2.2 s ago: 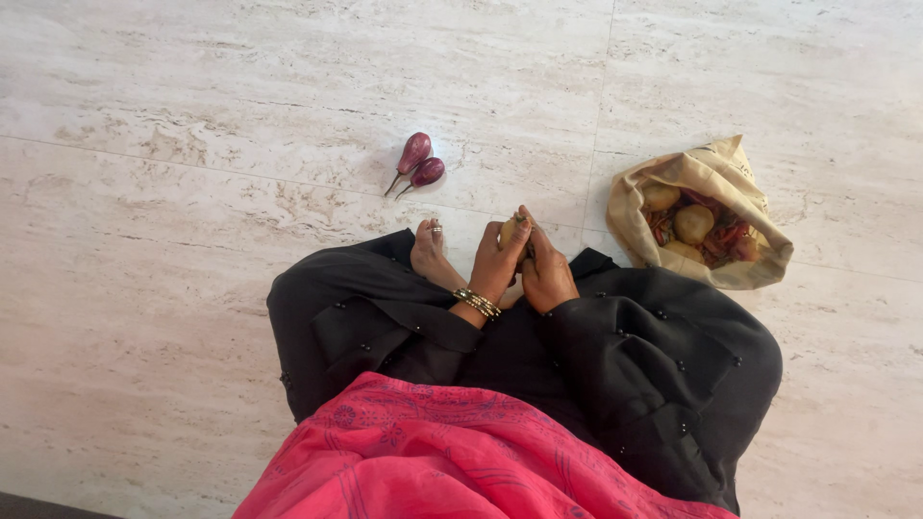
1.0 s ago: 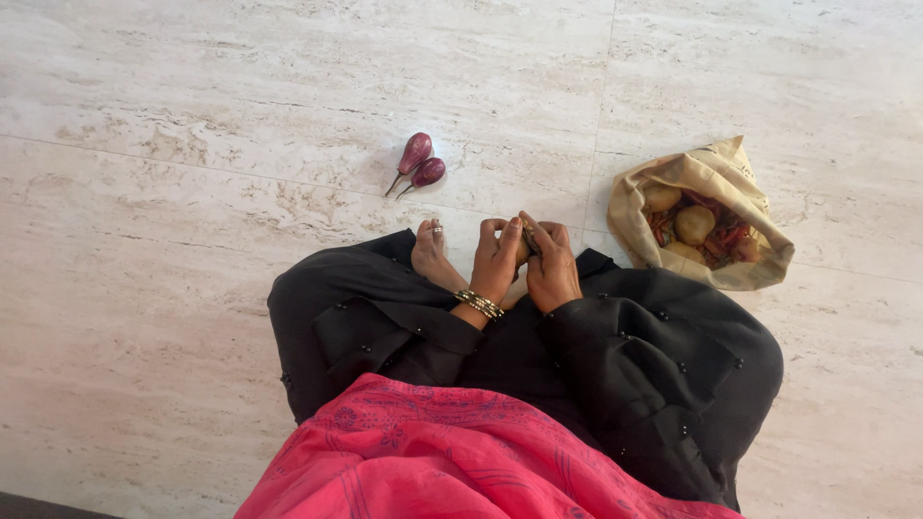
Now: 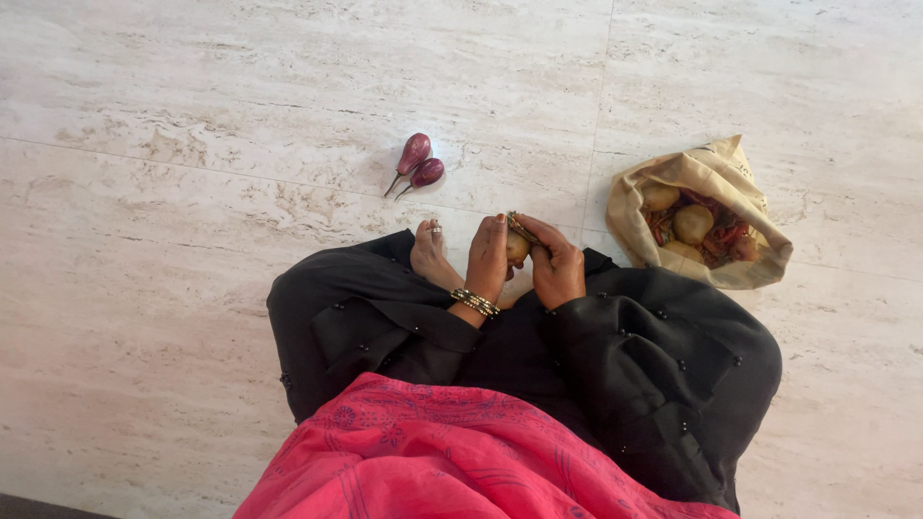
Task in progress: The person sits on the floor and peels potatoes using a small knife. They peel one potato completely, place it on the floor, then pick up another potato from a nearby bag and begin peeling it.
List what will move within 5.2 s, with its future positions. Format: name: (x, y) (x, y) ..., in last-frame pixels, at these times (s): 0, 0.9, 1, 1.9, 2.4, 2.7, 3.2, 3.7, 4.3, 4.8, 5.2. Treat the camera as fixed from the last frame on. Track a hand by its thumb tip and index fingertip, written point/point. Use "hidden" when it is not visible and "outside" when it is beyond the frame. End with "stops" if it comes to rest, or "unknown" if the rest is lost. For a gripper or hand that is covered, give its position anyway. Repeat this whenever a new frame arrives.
yellow-brown potato: (512, 244) (499, 227) (500, 231) (492, 231) (503, 240) (513, 247) (490, 225) (511, 240) (496, 227) (512, 247) (497, 232)
left hand: (499, 216)/(512, 228) (486, 215)/(496, 199) (487, 216)/(501, 203) (472, 208)/(490, 220) (500, 215)/(513, 224) (515, 221)/(522, 225) (500, 215)/(492, 210) (491, 215)/(507, 228) (510, 220)/(503, 211) (504, 221)/(515, 226) (494, 216)/(504, 213)

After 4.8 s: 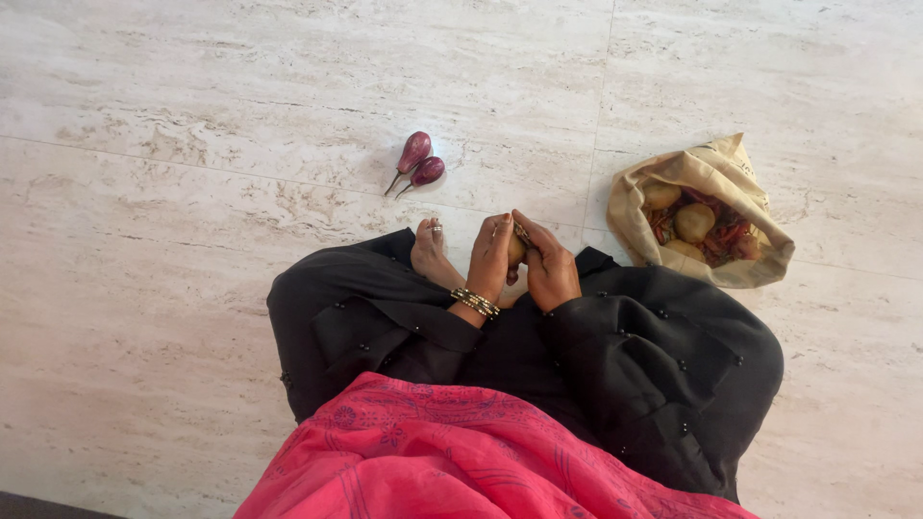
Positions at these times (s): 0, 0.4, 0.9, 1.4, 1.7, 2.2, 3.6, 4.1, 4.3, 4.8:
yellow-brown potato: (512, 245) (496, 230) (510, 240) (498, 228) (509, 239) stops
left hand: (504, 219)/(515, 225) (494, 214)/(503, 211) (496, 216)/(501, 225) (496, 212)/(499, 213) (505, 219)/(510, 220) (496, 215)/(514, 233) (484, 210)/(508, 225) (517, 219)/(512, 236) (517, 221)/(509, 232) (507, 216)/(515, 220)

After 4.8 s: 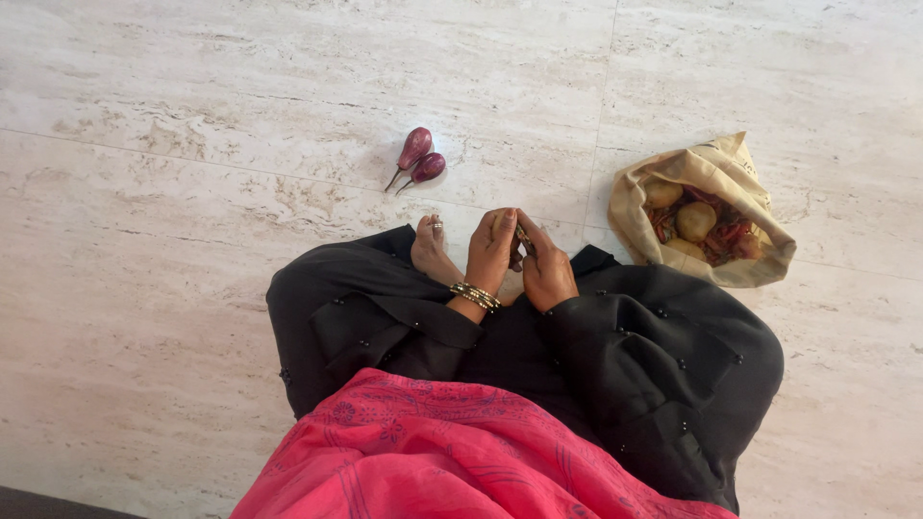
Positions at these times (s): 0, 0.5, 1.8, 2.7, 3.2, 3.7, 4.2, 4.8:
yellow-brown potato: (508, 238) (503, 232) (509, 234) (509, 231) (507, 229) (506, 230) (514, 239) (497, 223)
left hand: (510, 213)/(517, 217) (510, 213)/(508, 219) (516, 222)/(508, 221) (522, 226)/(516, 215) (525, 231)/(506, 214) (525, 229)/(511, 216) (519, 219)/(517, 225) (503, 214)/(499, 211)

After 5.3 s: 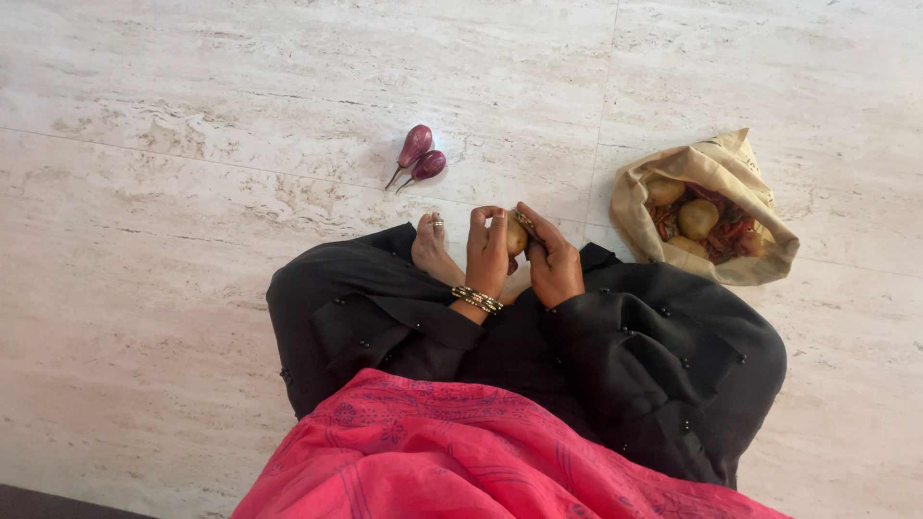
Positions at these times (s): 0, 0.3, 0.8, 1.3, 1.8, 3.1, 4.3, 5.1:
yellow-brown potato: (511, 234) (503, 221) (503, 233) (505, 230) (495, 225) (512, 228) (491, 217) (494, 219)
left hand: (499, 212)/(503, 216) (498, 210)/(500, 204) (508, 211)/(513, 219) (497, 210)/(513, 215) (501, 211)/(496, 211) (501, 210)/(511, 211) (500, 209)/(490, 201) (505, 211)/(500, 203)
right hand: (532, 240)/(521, 205) (535, 240)/(528, 210) (534, 237)/(522, 223) (529, 237)/(521, 213) (504, 258)/(510, 207) (537, 241)/(533, 206) (527, 244)/(514, 212) (527, 246)/(513, 213)

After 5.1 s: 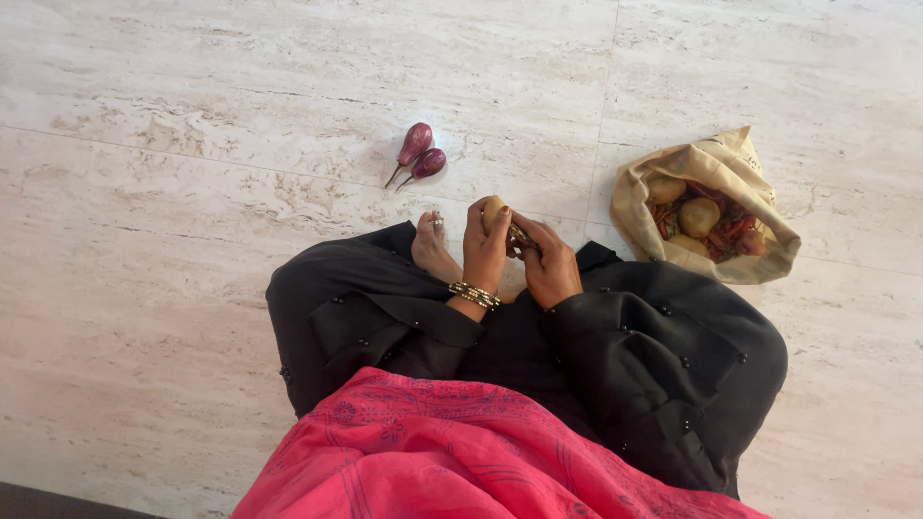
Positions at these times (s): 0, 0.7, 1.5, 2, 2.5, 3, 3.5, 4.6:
yellow-brown potato: (493, 218) (512, 230) (505, 224) (492, 215) (507, 225) (486, 213) (513, 228) (510, 220)
small olive-brown scraping tool: (519, 235) (537, 226) (543, 215) (516, 232) (536, 216) (515, 235) (535, 217) (536, 222)
left hand: (504, 210)/(499, 202) (513, 212)/(512, 215) (501, 209)/(507, 209) (486, 210)/(488, 204) (496, 207)/(510, 208) (482, 203)/(480, 194) (504, 209)/(515, 215) (526, 215)/(514, 214)
right hand: (527, 244)/(512, 211) (535, 237)/(533, 206) (548, 226)/(540, 203) (527, 243)/(509, 227) (541, 230)/(534, 201) (528, 247)/(512, 228) (538, 228)/(530, 198) (535, 229)/(528, 200)

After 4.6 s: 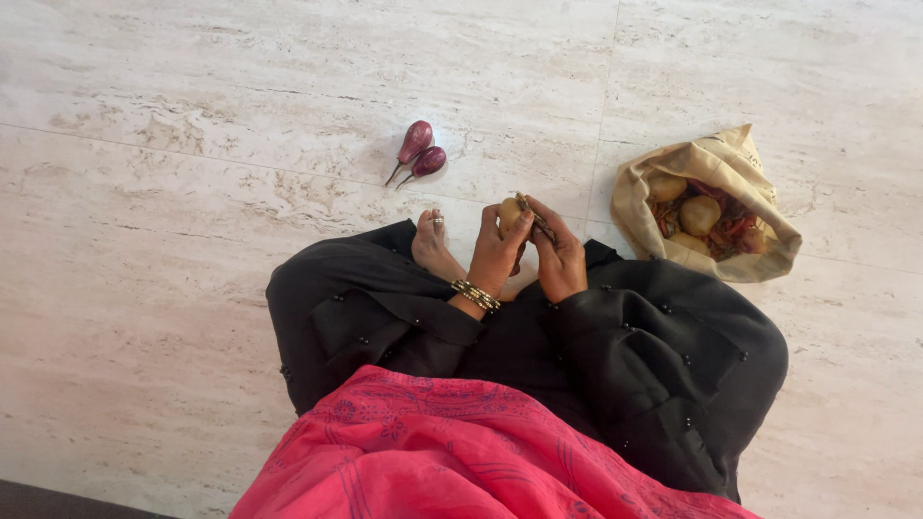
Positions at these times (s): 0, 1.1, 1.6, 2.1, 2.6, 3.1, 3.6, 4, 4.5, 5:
yellow-brown potato: (511, 219) (510, 228) (490, 213) (508, 227) (511, 234) (488, 214) (509, 227) (507, 227) (490, 212) (515, 226)
small olive-brown scraping tool: (537, 221) (536, 220) (523, 229) (533, 218) (527, 222) (529, 228) (546, 213) (537, 223) (520, 235) (543, 217)
left hand: (526, 213)/(515, 213) (514, 206)/(521, 222) (498, 201)/(501, 197) (492, 203)/(510, 209) (501, 203)/(508, 214) (507, 201)/(490, 201) (517, 210)/(521, 210) (521, 208)/(514, 212) (494, 204)/(492, 203) (494, 201)/(509, 209)
right hand: (535, 228)/(529, 199) (537, 227)/(532, 201) (533, 238)/(519, 221) (538, 225)/(528, 202) (532, 231)/(523, 206) (536, 231)/(525, 216) (550, 218)/(545, 195) (534, 229)/(529, 202) (531, 243)/(515, 225) (540, 224)/(531, 201)

